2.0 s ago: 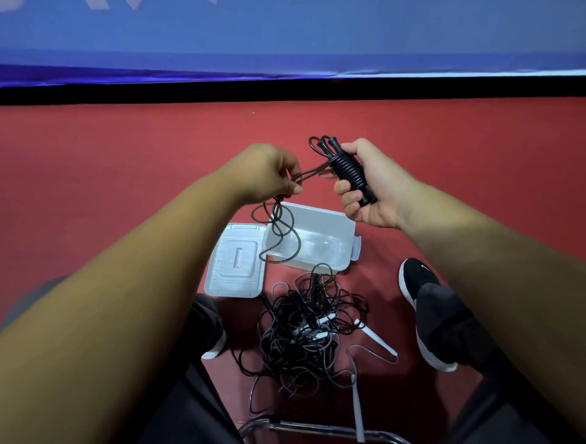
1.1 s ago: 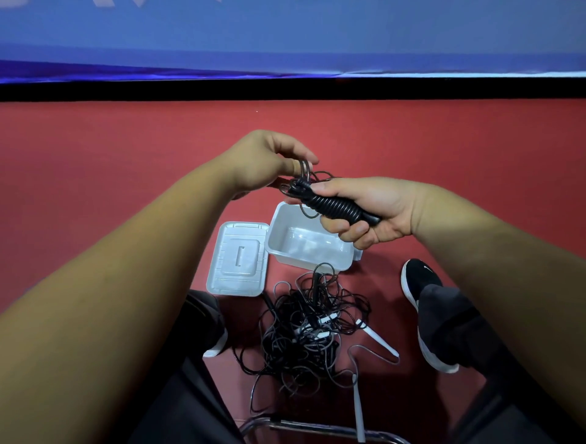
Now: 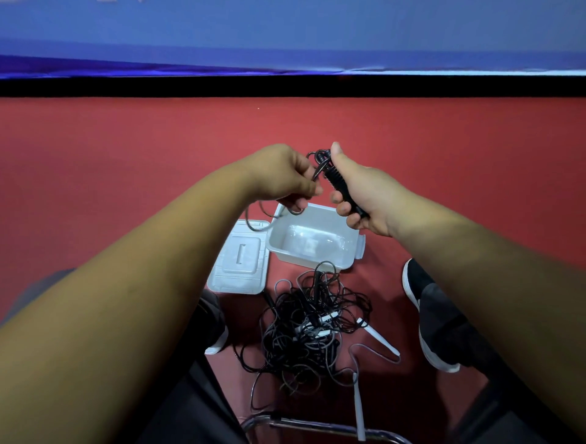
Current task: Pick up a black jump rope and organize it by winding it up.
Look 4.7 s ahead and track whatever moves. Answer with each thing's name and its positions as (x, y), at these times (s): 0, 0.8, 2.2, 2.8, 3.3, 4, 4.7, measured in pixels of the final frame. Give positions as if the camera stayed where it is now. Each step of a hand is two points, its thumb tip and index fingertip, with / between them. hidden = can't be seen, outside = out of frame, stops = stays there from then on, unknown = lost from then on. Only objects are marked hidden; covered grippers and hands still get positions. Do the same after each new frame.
black jump rope: (339, 183) (341, 182) (391, 189) (395, 195) (392, 203) (386, 180) (396, 202)
left hand: (311, 194)/(304, 193) (320, 193)/(295, 202) (295, 192)/(290, 195) (271, 166)/(269, 169) (253, 146)/(263, 143) (310, 212)/(323, 207) (256, 167)/(262, 179)
right hand: (330, 144)/(326, 178) (330, 145)/(329, 178) (388, 169)/(383, 187) (391, 179)/(386, 193) (385, 186)/(383, 202) (387, 148)/(378, 172) (393, 181)/(386, 197)

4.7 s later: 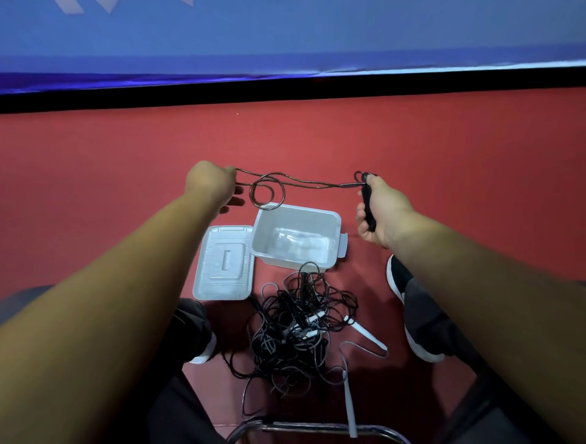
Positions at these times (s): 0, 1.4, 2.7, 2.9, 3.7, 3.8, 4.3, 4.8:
black jump rope: (367, 200) (332, 179) (315, 231) (319, 226) (326, 191) (327, 187) (336, 182) (316, 201)
left hand: (229, 173)/(236, 185) (294, 170)/(310, 182) (283, 197)/(290, 188) (286, 187)/(294, 182) (291, 186)/(286, 200) (293, 183)/(288, 198) (288, 167)/(298, 181) (282, 195)/(283, 201)
right hand: (363, 179)/(358, 195) (318, 146)/(312, 176) (284, 220)/(291, 232) (290, 212)/(293, 227) (309, 152)/(305, 184) (311, 153)/(304, 180) (325, 152)/(317, 177) (296, 178)/(287, 217)

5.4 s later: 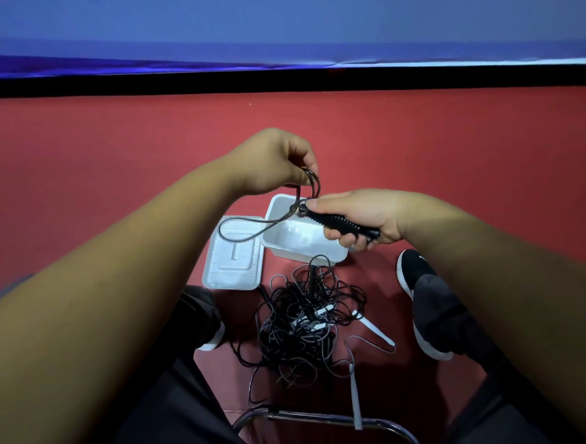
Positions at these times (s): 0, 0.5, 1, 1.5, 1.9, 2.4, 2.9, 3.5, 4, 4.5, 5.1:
black jump rope: (335, 222) (344, 189) (342, 190) (339, 190) (330, 206) (335, 228) (343, 200) (340, 201) (332, 210) (339, 201) (336, 198)
left hand: (305, 182)/(313, 177) (305, 191)/(309, 180) (312, 181)/(314, 194) (296, 195)/(298, 197) (287, 194)/(298, 196) (306, 183)/(314, 176) (295, 176)/(313, 169) (304, 158)/(314, 159) (303, 155)/(315, 156) (314, 161)/(329, 157) (302, 201)/(294, 191)
right hand: (308, 204)/(310, 220) (326, 165)/(329, 183) (338, 158)/(322, 187) (329, 162)/(318, 196) (307, 178)/(278, 213) (304, 206)/(306, 227) (334, 158)/(326, 194) (331, 152)/(319, 198) (322, 163)/(300, 209) (336, 147)/(320, 194) (324, 163)/(320, 191)

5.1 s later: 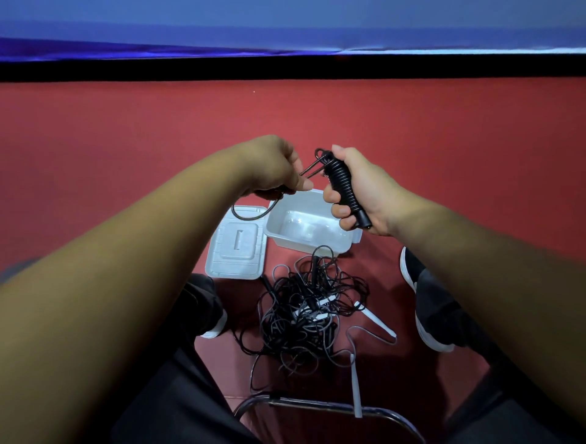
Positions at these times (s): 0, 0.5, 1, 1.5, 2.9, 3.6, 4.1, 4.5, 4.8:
black jump rope: (343, 187) (350, 185) (352, 181) (342, 195) (337, 220) (340, 203) (353, 191) (345, 193) (340, 193)
left hand: (308, 189)/(300, 179) (315, 175)/(328, 173) (302, 177)/(309, 183) (294, 184)/(296, 188) (309, 156)/(313, 159) (311, 163)/(317, 149) (327, 172)/(333, 165) (309, 165)/(307, 158) (304, 165)/(307, 153)
right hand: (332, 150)/(327, 180) (336, 144)/(331, 180) (348, 149)/(332, 176) (328, 164)/(310, 202) (309, 202)/(303, 222) (332, 166)/(319, 194) (342, 146)/(335, 178) (335, 152)/(328, 181) (332, 155)/(325, 182)

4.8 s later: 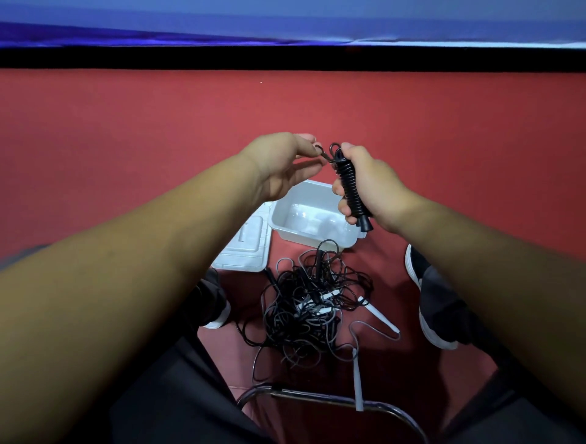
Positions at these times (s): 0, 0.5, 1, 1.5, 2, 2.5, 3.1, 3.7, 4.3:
black jump rope: (350, 186) (349, 188) (350, 189) (357, 190) (357, 193) (352, 200) (348, 201) (355, 200) (353, 196)
left hand: (314, 157)/(317, 144) (321, 155)/(332, 141) (321, 153)/(333, 144) (330, 159)/(336, 144) (327, 160)/(330, 151) (318, 171)/(326, 169) (318, 173)/(327, 172) (313, 154)/(314, 156) (305, 153)/(316, 148)
right hand: (343, 147)/(335, 174) (345, 148)/(335, 177) (345, 146)/(334, 176) (343, 151)/(337, 177) (346, 158)/(337, 183) (341, 171)/(332, 192) (339, 172)/(325, 195) (329, 175)/(332, 197) (340, 157)/(326, 199)

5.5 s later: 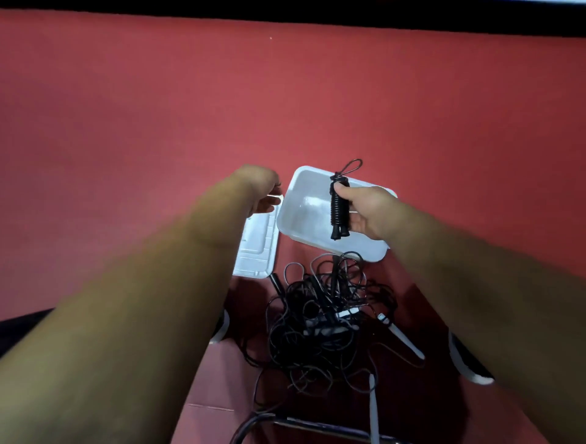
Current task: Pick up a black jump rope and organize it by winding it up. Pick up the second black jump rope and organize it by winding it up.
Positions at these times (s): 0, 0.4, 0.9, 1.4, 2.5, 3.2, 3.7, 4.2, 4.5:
black jump rope: (340, 207) (316, 210) (315, 220) (315, 220) (315, 220) (315, 220) (315, 220) (315, 220) hidden
black jump rope: hidden hidden hidden hidden (352, 271) (508, 322) outside (443, 320) (395, 342)
left hand: (275, 182)/(280, 187) (283, 218)/(280, 220) (278, 207)/(283, 216) (296, 236)/(303, 245) (352, 218)/(351, 232) unknown
right hand: (333, 189)/(333, 199) (310, 197)/(313, 205) (328, 207)/(324, 210) (350, 241)/(342, 244) (372, 211)/(376, 217) (498, 173)/(479, 149) unknown

